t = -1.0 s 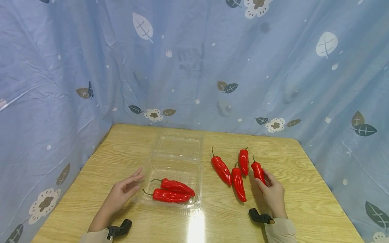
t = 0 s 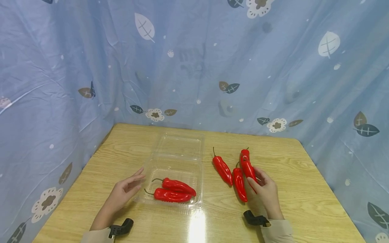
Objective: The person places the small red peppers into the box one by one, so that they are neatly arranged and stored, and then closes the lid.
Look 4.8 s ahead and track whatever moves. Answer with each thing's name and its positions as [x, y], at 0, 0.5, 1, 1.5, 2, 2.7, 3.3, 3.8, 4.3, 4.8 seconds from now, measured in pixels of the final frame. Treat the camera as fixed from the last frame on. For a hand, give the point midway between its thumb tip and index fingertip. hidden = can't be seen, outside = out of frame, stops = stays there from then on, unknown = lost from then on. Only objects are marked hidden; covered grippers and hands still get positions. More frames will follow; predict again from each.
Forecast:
small red pepper: [249, 171] [239, 170] [224, 169] [213, 167] [206, 163] [200, 159] [193, 159] [186, 163] [181, 166] [179, 170]
right hand: [252, 173] [242, 171] [226, 170] [215, 167] [208, 163] [201, 160] [194, 159] [187, 163] [181, 167] [179, 171]

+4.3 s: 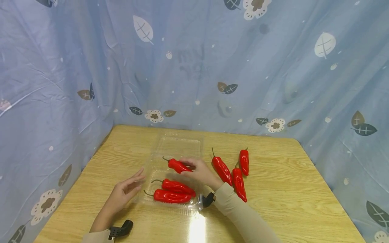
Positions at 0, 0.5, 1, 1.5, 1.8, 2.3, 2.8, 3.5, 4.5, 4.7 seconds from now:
small red pepper: [180, 167] [178, 170] [178, 175] [179, 177] stops
right hand: [180, 168] [178, 171] [177, 175] [177, 176] [177, 177] [178, 174] [182, 165] [205, 155] [249, 151] [250, 155]

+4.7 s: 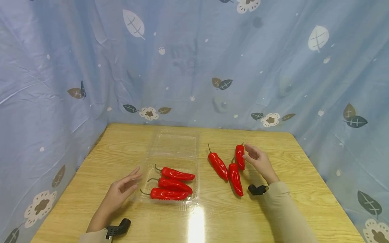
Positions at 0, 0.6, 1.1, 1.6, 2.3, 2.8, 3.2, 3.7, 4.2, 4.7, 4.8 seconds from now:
small red pepper: [240, 157] [240, 157] [241, 156] [243, 155] [245, 154] [249, 154] [251, 152] [242, 150] [228, 156] [213, 164] [210, 166]
right hand: [245, 150] [243, 155] [242, 155] [246, 155] [248, 155] [252, 154] [255, 153] [246, 152] [232, 159] [217, 167] [213, 169]

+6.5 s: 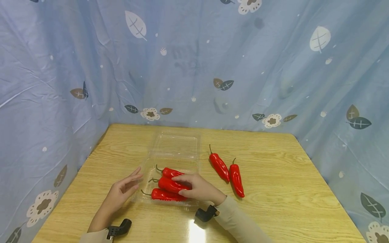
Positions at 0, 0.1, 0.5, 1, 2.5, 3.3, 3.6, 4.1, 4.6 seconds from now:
right hand: [176, 188] [175, 189] [174, 191] [173, 193] [204, 172] [232, 173] [239, 174] [241, 179] [239, 179]

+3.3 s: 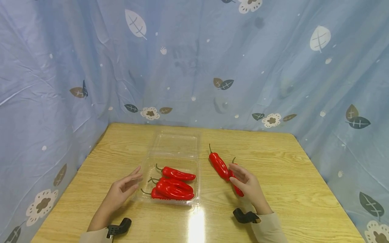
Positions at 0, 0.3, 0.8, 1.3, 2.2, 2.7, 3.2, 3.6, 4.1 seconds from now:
small red pepper: [236, 182] [236, 182] [236, 182] [236, 178] [235, 177] [236, 176] [237, 176] [238, 175] [239, 173]
right hand: [231, 173] [239, 174] [241, 178] [238, 178] [238, 179] [240, 180] [241, 179] stops

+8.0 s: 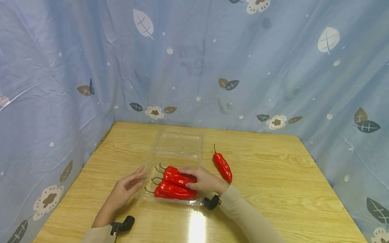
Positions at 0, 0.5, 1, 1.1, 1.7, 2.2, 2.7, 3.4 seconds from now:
right hand: [182, 179] [182, 179] [182, 178] [182, 178] [182, 176] [186, 171] [197, 164] [219, 160]

